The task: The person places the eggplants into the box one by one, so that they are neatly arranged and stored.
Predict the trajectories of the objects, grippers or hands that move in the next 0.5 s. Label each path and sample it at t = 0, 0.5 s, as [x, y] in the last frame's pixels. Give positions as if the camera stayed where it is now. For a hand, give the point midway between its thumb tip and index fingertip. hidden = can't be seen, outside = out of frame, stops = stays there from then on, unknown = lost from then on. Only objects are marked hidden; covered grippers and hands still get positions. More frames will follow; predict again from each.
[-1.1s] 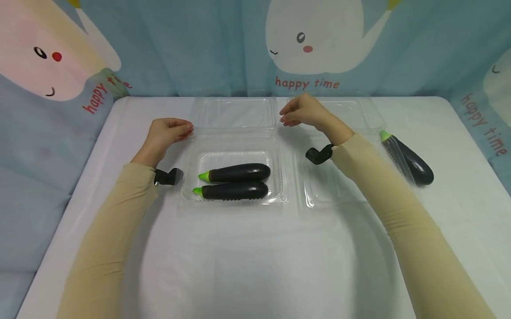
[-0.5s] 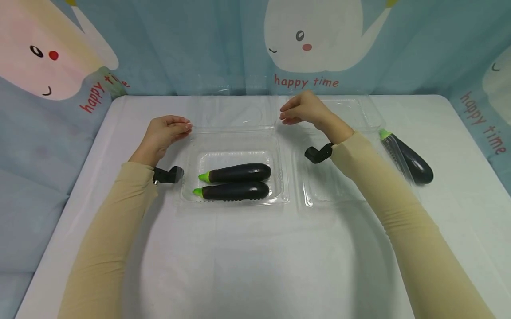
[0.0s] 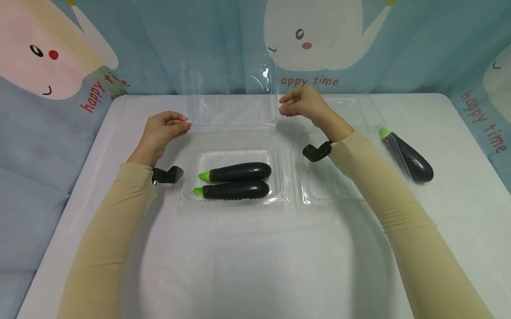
right hand: [277, 105] [277, 89]

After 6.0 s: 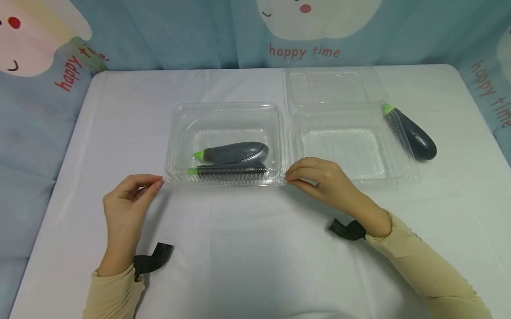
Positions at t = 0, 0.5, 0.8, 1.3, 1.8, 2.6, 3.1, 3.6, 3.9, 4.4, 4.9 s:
clear plastic clamshell box: [226, 144] [225, 145] [225, 145] [224, 145] [224, 143] [225, 147] [222, 147] [217, 142] [216, 139] [221, 135] [225, 134]
left hand: [154, 181] [157, 183] [162, 186] [163, 187] [164, 185] [164, 185] [159, 186] [156, 185] [156, 185] [163, 178] [169, 181]
right hand: [284, 184] [280, 183] [283, 183] [280, 182] [280, 180] [282, 185] [275, 184] [272, 173] [274, 168] [278, 159] [301, 150]

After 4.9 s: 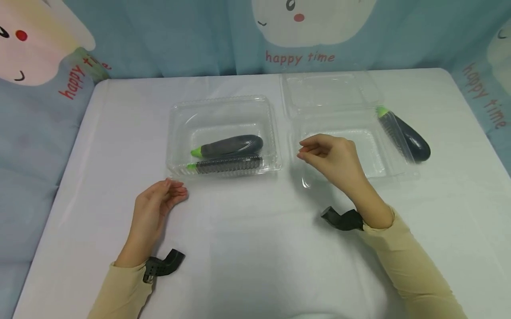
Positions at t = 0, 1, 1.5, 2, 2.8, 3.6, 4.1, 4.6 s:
dark purple eggplant with green stem: [406, 136] [406, 136] [406, 136] [406, 136] [406, 136] [410, 132] [413, 131] [418, 128]
left hand: [170, 184] [291, 201] [309, 195] [309, 189] stops
right hand: [297, 152] [356, 135] [383, 126] [407, 122] [417, 129] [407, 132] [410, 131] [417, 128]

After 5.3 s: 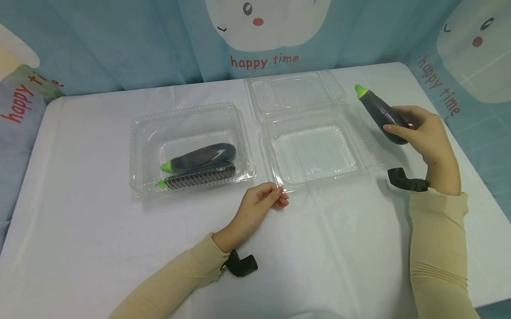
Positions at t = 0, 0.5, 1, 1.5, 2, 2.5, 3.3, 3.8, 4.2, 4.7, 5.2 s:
dark purple eggplant with green stem: [384, 116] [373, 116] [356, 120] [343, 129] [332, 139] [321, 151] [317, 167] stops
right hand: [386, 116] [378, 118] [362, 122] [349, 130] [338, 142] [328, 152] [324, 164] [324, 165] [325, 161] [326, 156] [336, 146]

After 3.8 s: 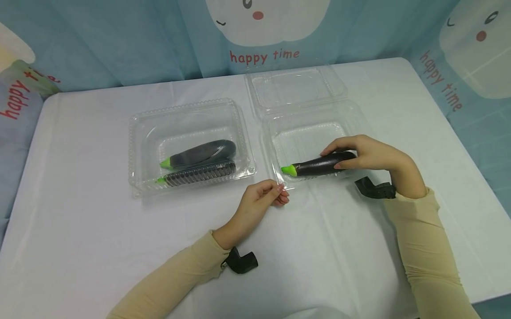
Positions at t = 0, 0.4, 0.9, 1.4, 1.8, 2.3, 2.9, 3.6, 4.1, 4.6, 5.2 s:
right hand: [325, 162] [326, 158] [327, 153] [337, 143] [356, 125] [373, 112] [365, 94] [347, 88] [341, 87] [338, 88] [345, 80]

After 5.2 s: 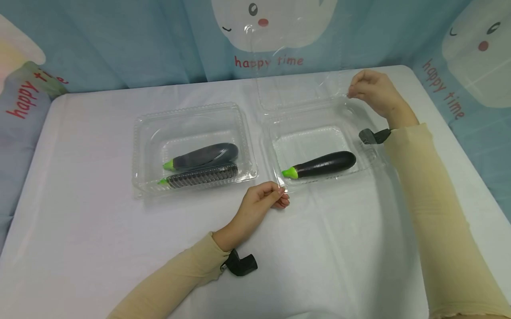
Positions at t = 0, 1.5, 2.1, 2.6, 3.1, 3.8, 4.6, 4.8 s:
clear plastic clamshell box: [313, 120] [317, 118] [321, 119] [327, 127] [328, 140] [329, 146] stops
right hand: [348, 85] [354, 80] [364, 84] [370, 95] [372, 105] [373, 119] stops

